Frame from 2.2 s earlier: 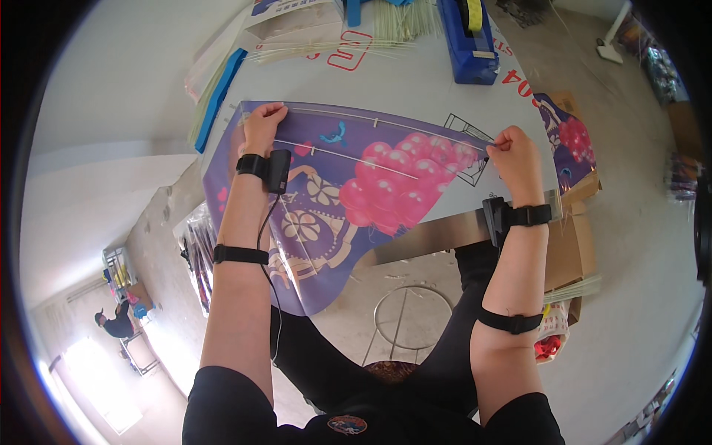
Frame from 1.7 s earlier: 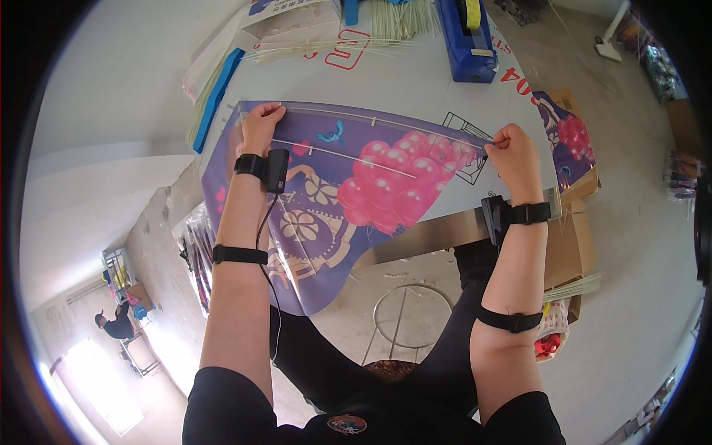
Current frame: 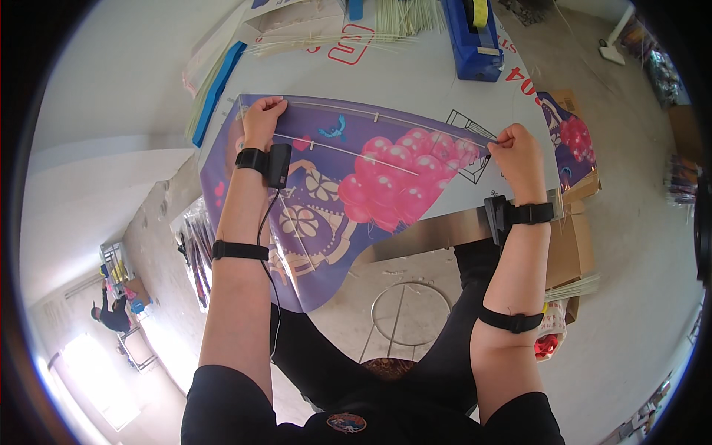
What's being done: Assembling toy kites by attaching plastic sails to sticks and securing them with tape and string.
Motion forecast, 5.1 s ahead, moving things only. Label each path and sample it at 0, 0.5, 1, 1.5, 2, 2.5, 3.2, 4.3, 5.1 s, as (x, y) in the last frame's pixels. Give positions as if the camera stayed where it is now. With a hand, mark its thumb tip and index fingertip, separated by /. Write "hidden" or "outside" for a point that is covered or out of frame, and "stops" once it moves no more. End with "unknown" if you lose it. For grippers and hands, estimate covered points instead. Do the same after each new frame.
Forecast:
purple princess kite sail: (318, 182) (318, 182) (317, 183) (317, 182) (316, 182) (316, 182) (321, 184) (315, 182) (304, 186)
thin white kite stick: (384, 118) (383, 117) (384, 117) (385, 117) (385, 117) (384, 118) (394, 117) (384, 117) (363, 120)
right hand: (492, 147)/(502, 143) (492, 145)/(503, 142) (488, 146)/(503, 142) (487, 147)/(505, 143) (491, 148)/(511, 147) (494, 146)/(511, 146) (428, 143)/(415, 125) (426, 146)/(413, 126) (518, 119)/(519, 119)

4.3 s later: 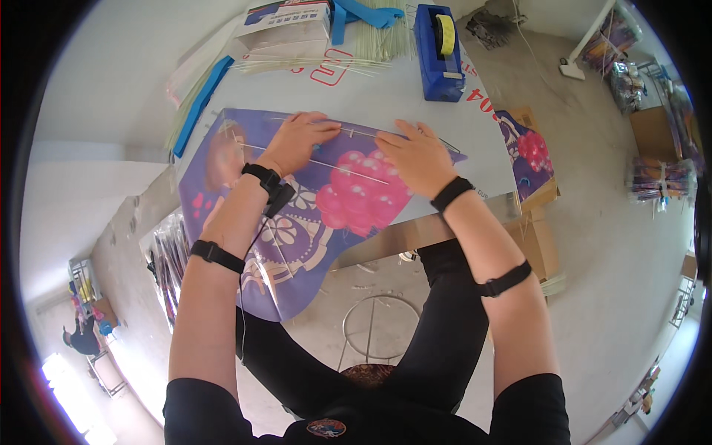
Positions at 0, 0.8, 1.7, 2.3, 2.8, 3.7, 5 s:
purple princess kite sail: (294, 192) (282, 197) (280, 195) (280, 193) (277, 197) stops
thin white kite stick: (360, 132) (345, 133) stops
small piece of clear tape: hidden hidden hidden (458, 84) (378, 123) (364, 134) (359, 133)
left hand: (311, 140)/(334, 132) (284, 204)/(265, 184) unknown
right hand: (395, 160)/(384, 142) (477, 133)/(478, 133) (458, 71)/(460, 74) (462, 85)/(460, 89) (386, 126)/(386, 126) (369, 132)/(381, 124) (367, 136)/(394, 129)

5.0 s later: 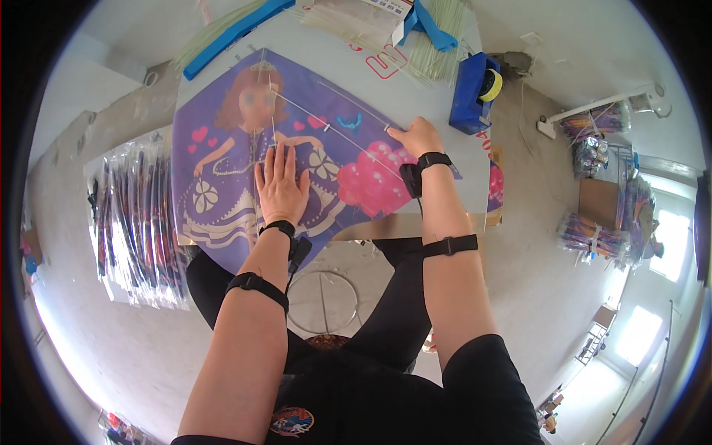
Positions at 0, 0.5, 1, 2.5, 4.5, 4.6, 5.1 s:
small piece of clear tape: hidden hidden hidden (478, 127) (384, 122) stops
right hand: (391, 132)/(411, 134) (394, 124)/(415, 126) (418, 117)/(432, 125) (474, 130)/(476, 131) (385, 123)/(396, 119) (387, 121)/(397, 119) (378, 118)/(387, 121)

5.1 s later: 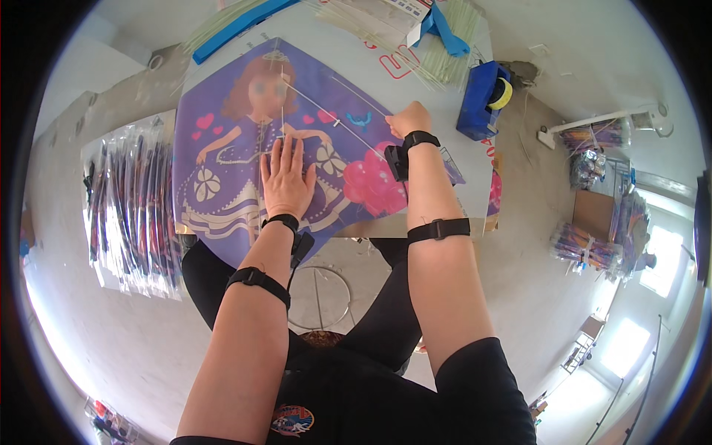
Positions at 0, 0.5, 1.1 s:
right hand: (386, 118)/(395, 121) (390, 120)/(415, 115) (373, 149)/(387, 145)

